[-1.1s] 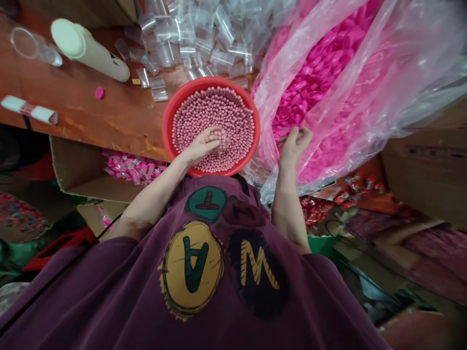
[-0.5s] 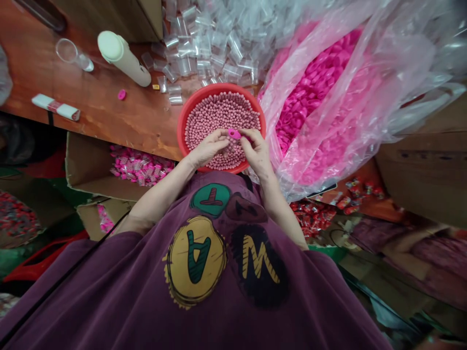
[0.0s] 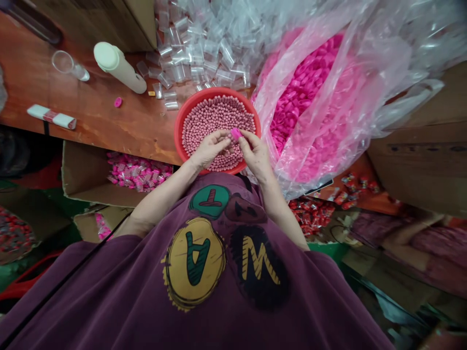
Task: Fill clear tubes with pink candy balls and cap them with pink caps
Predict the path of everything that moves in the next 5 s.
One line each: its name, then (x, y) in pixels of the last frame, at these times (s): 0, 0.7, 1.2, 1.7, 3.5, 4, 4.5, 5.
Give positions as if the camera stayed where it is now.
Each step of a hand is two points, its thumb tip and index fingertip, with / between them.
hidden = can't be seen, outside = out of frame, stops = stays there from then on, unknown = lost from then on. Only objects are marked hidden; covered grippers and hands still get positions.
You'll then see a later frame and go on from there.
clear plastic tube: (231, 140) (230, 148) (228, 147) (232, 157) hidden hidden hidden hidden
pink cap: (236, 134) (235, 143) (231, 141) (234, 148) hidden hidden hidden hidden
bunch of clear tubes: hidden hidden hidden hidden (235, 59) (218, 144) stops
bunch of clear tubes: hidden hidden hidden hidden hidden hidden (226, 81) (234, 97)
left hand: (236, 138)/(233, 135) (238, 143)/(232, 144) (236, 143)/(231, 143) (240, 150)/(235, 148) (228, 53)/(230, 54) (181, 89)/(189, 105) (226, 81)/(227, 82) (243, 107)/(239, 93)
right hand: (237, 137)/(234, 129) (234, 150)/(231, 138) (238, 144)/(241, 130) (224, 158)/(229, 142) (235, 62)/(239, 57) (253, 104)/(248, 105) (220, 91)/(228, 89) (233, 109)/(232, 90)

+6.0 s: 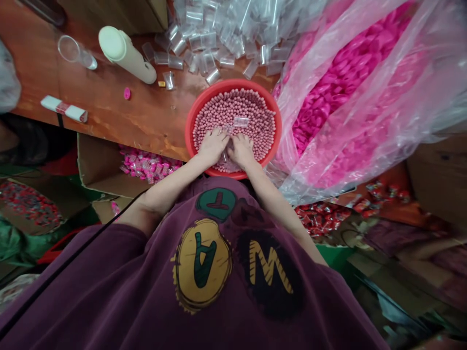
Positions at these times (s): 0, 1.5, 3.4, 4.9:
clear plastic tube: hidden (229, 116) hidden (247, 138)
pink cap: hidden hidden (274, 141) (250, 125)
left hand: (223, 143)/(231, 139) (233, 124)/(235, 120) (244, 127)/(244, 122) (261, 136)/(255, 133)
right hand: (228, 148)/(229, 138) (243, 131)/(244, 132) (281, 146)/(281, 148) (256, 140)/(249, 135)

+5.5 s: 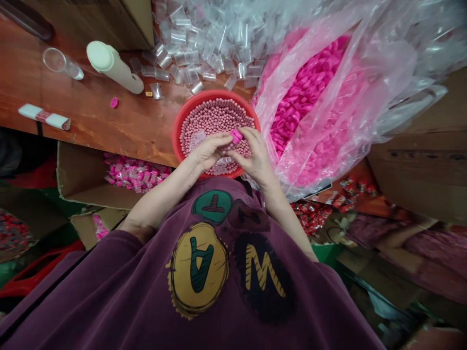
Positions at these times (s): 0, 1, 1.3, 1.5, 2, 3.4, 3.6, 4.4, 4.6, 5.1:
clear plastic tube: (233, 144) (150, 138) stops
pink cap: (236, 135) (150, 130) stops
clear plastic tube: hidden hidden (222, 142) (222, 141) hidden (221, 128) (212, 126) (218, 132) (219, 134) (219, 139)
pink cap: hidden hidden hidden hidden hidden (247, 142) (247, 144) (244, 145) (249, 140) (231, 117)
left hand: (237, 137)/(235, 139) (191, 134)/(187, 124) (228, 146)/(227, 144) (228, 143)/(226, 139) (226, 136)/(226, 131) (222, 124)/(221, 126) (211, 128)/(213, 125) unknown
right hand: (227, 149)/(232, 129) (225, 151)/(222, 139) (225, 145)/(221, 148) (221, 146)/(217, 144) (280, 136)/(277, 135) (245, 146)/(244, 142) (244, 148)/(244, 144) (243, 149)/(244, 146) (247, 146)/(248, 143) (237, 122)/(233, 115)

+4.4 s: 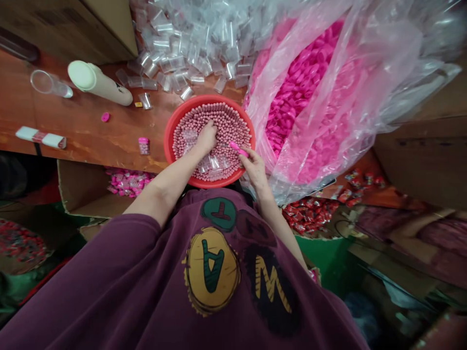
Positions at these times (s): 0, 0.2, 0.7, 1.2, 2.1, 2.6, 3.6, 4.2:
clear plastic tube: (212, 137) (213, 138) (212, 146) (211, 145) (209, 142) (221, 146) (223, 152) (212, 160)
pink cap: (239, 149) (242, 144) (218, 126) (239, 140) (212, 129) (216, 137) (225, 143) (214, 151)
right hand: (237, 154)/(239, 149) (241, 151)/(242, 147) (226, 130)/(223, 121) (242, 145)/(242, 141) (218, 133)/(218, 128) (223, 146)/(217, 137) (213, 162)/(219, 135) (202, 165)/(209, 151)

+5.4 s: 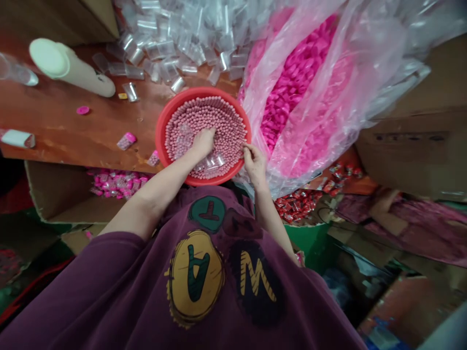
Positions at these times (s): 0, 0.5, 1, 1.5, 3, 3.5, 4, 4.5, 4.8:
clear plastic tube: hidden hidden (213, 139) (207, 145) (204, 151) (209, 148) (210, 149) (215, 148) (216, 149)
pink cap: hidden hidden hidden (234, 130) (213, 145) (218, 143) stops
left hand: (211, 139)/(216, 137) (215, 144)/(219, 144) (220, 143)/(217, 141) (219, 149)/(207, 125) (209, 153)/(209, 148) (210, 150)/(208, 147) (212, 150)/(213, 145) (216, 146)/(215, 143) (217, 149)/(215, 145)
right hand: (244, 148)/(240, 144) (262, 127)/(264, 122) (269, 127)/(275, 124) (234, 136)/(233, 125) (215, 147)/(210, 144) (215, 146)/(217, 142) (218, 145)/(217, 136) (220, 143)/(217, 140) (221, 143)/(217, 140)

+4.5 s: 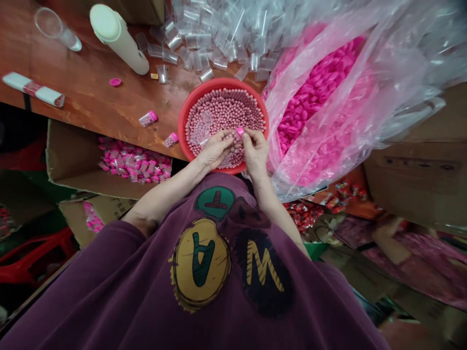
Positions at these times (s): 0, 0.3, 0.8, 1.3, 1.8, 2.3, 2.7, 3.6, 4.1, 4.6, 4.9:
clear plastic tube: (235, 138) (236, 138) (232, 141) (229, 147) (229, 152) (159, 124) (156, 106) stops
pink cap: (240, 130) (240, 132) (236, 133) (232, 140) (231, 143) (160, 115) (148, 99) stops
clear plastic tube: hidden hidden hidden hidden hidden hidden (238, 140) (233, 133) (238, 129) (234, 136) (240, 134)
left hand: (237, 135)/(236, 132) (237, 138)/(236, 134) (236, 137)/(235, 134) (236, 144)/(233, 140) (236, 145)/(233, 147) (173, 116)/(169, 113) (229, 144)/(234, 145) (239, 141)/(238, 131) (240, 134)/(239, 125) (242, 128)/(244, 130) (249, 129)/(246, 132)
right hand: (243, 131)/(239, 130) (244, 132)/(239, 130) (237, 140)/(231, 133) (228, 147)/(230, 137) (219, 155)/(227, 141) (229, 151)/(231, 141) (236, 142)/(235, 134) (282, 130)/(289, 133) (245, 122)/(246, 116) (254, 122)/(249, 110) (253, 126)/(249, 119)

